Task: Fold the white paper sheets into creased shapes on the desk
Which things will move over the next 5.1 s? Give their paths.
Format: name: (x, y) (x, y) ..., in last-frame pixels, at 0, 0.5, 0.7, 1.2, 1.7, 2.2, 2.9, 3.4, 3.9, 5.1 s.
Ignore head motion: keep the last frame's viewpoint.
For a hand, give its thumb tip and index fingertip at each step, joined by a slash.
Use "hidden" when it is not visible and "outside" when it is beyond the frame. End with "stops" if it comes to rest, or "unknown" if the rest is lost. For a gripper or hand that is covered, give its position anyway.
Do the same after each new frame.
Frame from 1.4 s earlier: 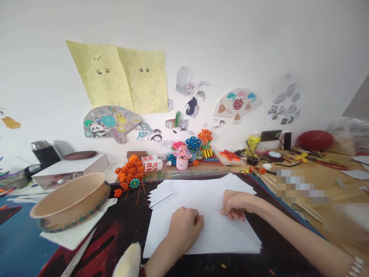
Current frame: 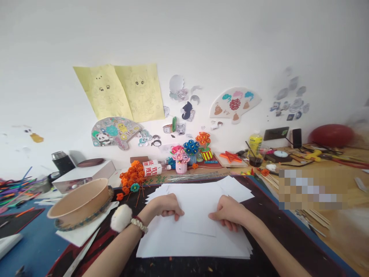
small folded white paper rectangle: (200, 219) (207, 218) (207, 215) (207, 223) (209, 220) (210, 221) (210, 221) (211, 222) (210, 223) (204, 236)
bunch of white paper squares: (235, 189) (235, 189) (235, 189) (230, 188) (243, 182) (244, 182) (241, 180) (236, 185) (228, 166) (218, 173)
left hand: (184, 215)/(177, 219) (204, 235)/(203, 221) (197, 226)/(195, 225) (199, 235)/(197, 228) (200, 235)/(199, 233) (198, 234)/(199, 223) (198, 234)/(199, 222) (199, 235)/(200, 222) (199, 234)/(200, 221) (188, 233)/(190, 228)
right hand: (211, 218)/(224, 225) (214, 208)/(224, 219) (215, 201)/(223, 214) (231, 195)/(234, 187) (247, 182)/(248, 182) (256, 183)/(257, 185) (255, 179)/(255, 176) (242, 186)/(244, 185) (234, 168)/(229, 164) (215, 190)/(210, 184)

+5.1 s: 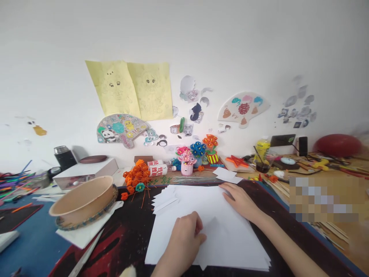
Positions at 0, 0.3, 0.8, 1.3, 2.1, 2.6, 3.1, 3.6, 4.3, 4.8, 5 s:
small folded white paper rectangle: (215, 242) (218, 254) (218, 254) (218, 254) (218, 254) (218, 254) (218, 254) (223, 250) (218, 252) (214, 256) (214, 256)
bunch of folded white paper strips: (165, 201) (164, 195) (169, 196) (169, 199) (155, 207) (143, 212) (140, 216) stops
large white paper sheet: (205, 217) (205, 217) (205, 217) (205, 217) (205, 217) (205, 217) (205, 217) (212, 216) (217, 215) (216, 220) (217, 220)
left hand: (200, 238)/(202, 232) (177, 211)/(177, 201) (170, 205)/(167, 187) (168, 206)/(168, 195) (148, 215)/(152, 199) (138, 203)/(140, 197) (179, 214)/(176, 210) (224, 263)/(213, 235) (209, 235)/(211, 218) (202, 215)/(206, 191) (203, 219)/(207, 197)
right hand: (225, 194)/(218, 187) (225, 194)/(219, 187) (225, 195)/(219, 188) (225, 195)/(219, 189) (225, 196)/(220, 189) (226, 196)/(220, 189) (227, 197)/(221, 189) (228, 191)/(223, 183) (226, 190)/(218, 188) (219, 197)/(213, 196) (223, 189)/(225, 203)

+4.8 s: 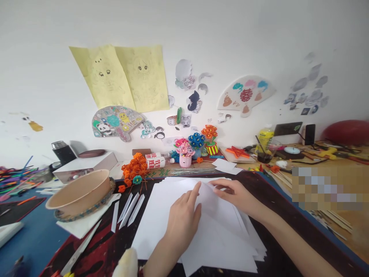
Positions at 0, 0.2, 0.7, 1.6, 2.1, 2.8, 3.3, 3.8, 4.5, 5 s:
small folded white paper rectangle: (203, 250) (203, 250) (203, 250) (203, 250) (203, 250) (203, 250) (222, 248) (264, 204) stops
large white paper sheet: (204, 217) (205, 217) (206, 216) (204, 219) (205, 220) (199, 212) (222, 157) (195, 200) (188, 227) (185, 215)
left hand: (196, 207)/(200, 183) (197, 211)/(202, 189) (199, 215)/(203, 186) (198, 205)/(202, 204) (198, 201)/(206, 199) (203, 180)/(206, 168) (183, 133)/(183, 135) (155, 138)/(152, 149) (166, 188)/(166, 187) (208, 231)/(215, 217)
right hand: (213, 189)/(209, 188) (217, 181)/(221, 195) (217, 182)/(213, 193) (211, 195)/(207, 188) (220, 186)/(218, 188) (208, 212)/(207, 214) (211, 244)/(217, 233) (253, 181)/(256, 188) (210, 191)/(219, 199) (218, 189)/(212, 183)

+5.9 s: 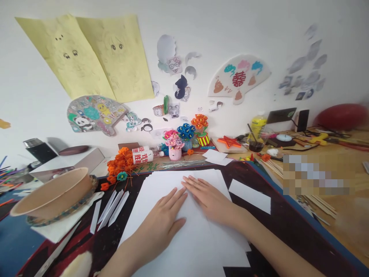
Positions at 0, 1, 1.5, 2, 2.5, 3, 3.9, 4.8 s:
large white paper sheet: (184, 232) (180, 238) (181, 240) (180, 239) (179, 234) (179, 232) (179, 233) (180, 229)
left hand: (183, 219)/(190, 196) (184, 227)/(192, 204) (185, 228)/(192, 204) (184, 228)/(193, 204) stops
right hand: (195, 196)/(181, 183) (194, 197)/(181, 185) (194, 197)/(181, 186) (194, 198)/(182, 187) (193, 191)/(187, 179) (199, 180)/(195, 169) (202, 183)/(193, 173) (203, 180)/(196, 169)

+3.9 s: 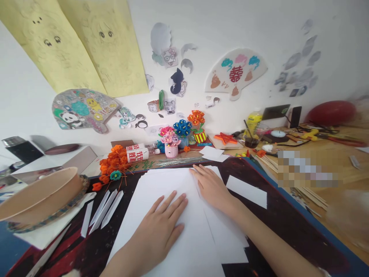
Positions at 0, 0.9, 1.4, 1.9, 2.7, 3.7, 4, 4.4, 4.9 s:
large white paper sheet: (176, 232) (177, 229) (176, 229) (176, 231) (177, 230) (179, 226) (177, 231) (177, 241) (177, 244)
right hand: (199, 180)/(190, 170) (201, 178)/(193, 167) (191, 185)/(186, 173) (190, 181)/(187, 171) (195, 177)/(189, 167) (203, 182)/(188, 172) stops

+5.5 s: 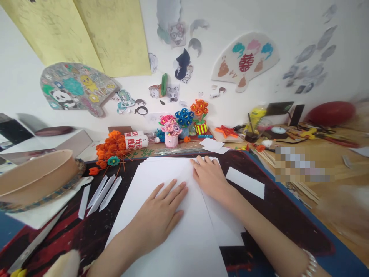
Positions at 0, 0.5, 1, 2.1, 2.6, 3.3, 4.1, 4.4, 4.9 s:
left hand: (183, 213)/(190, 191) (184, 213)/(190, 191) (184, 213)/(189, 191) (185, 215)/(191, 190) (185, 215)/(191, 191) (182, 185)/(185, 173) (181, 188)/(187, 176) (166, 211)/(175, 194) outside/(138, 249)
right hand: (195, 168)/(191, 161) (193, 170)/(189, 159) (192, 171)/(188, 160) (188, 177)/(188, 162) stops

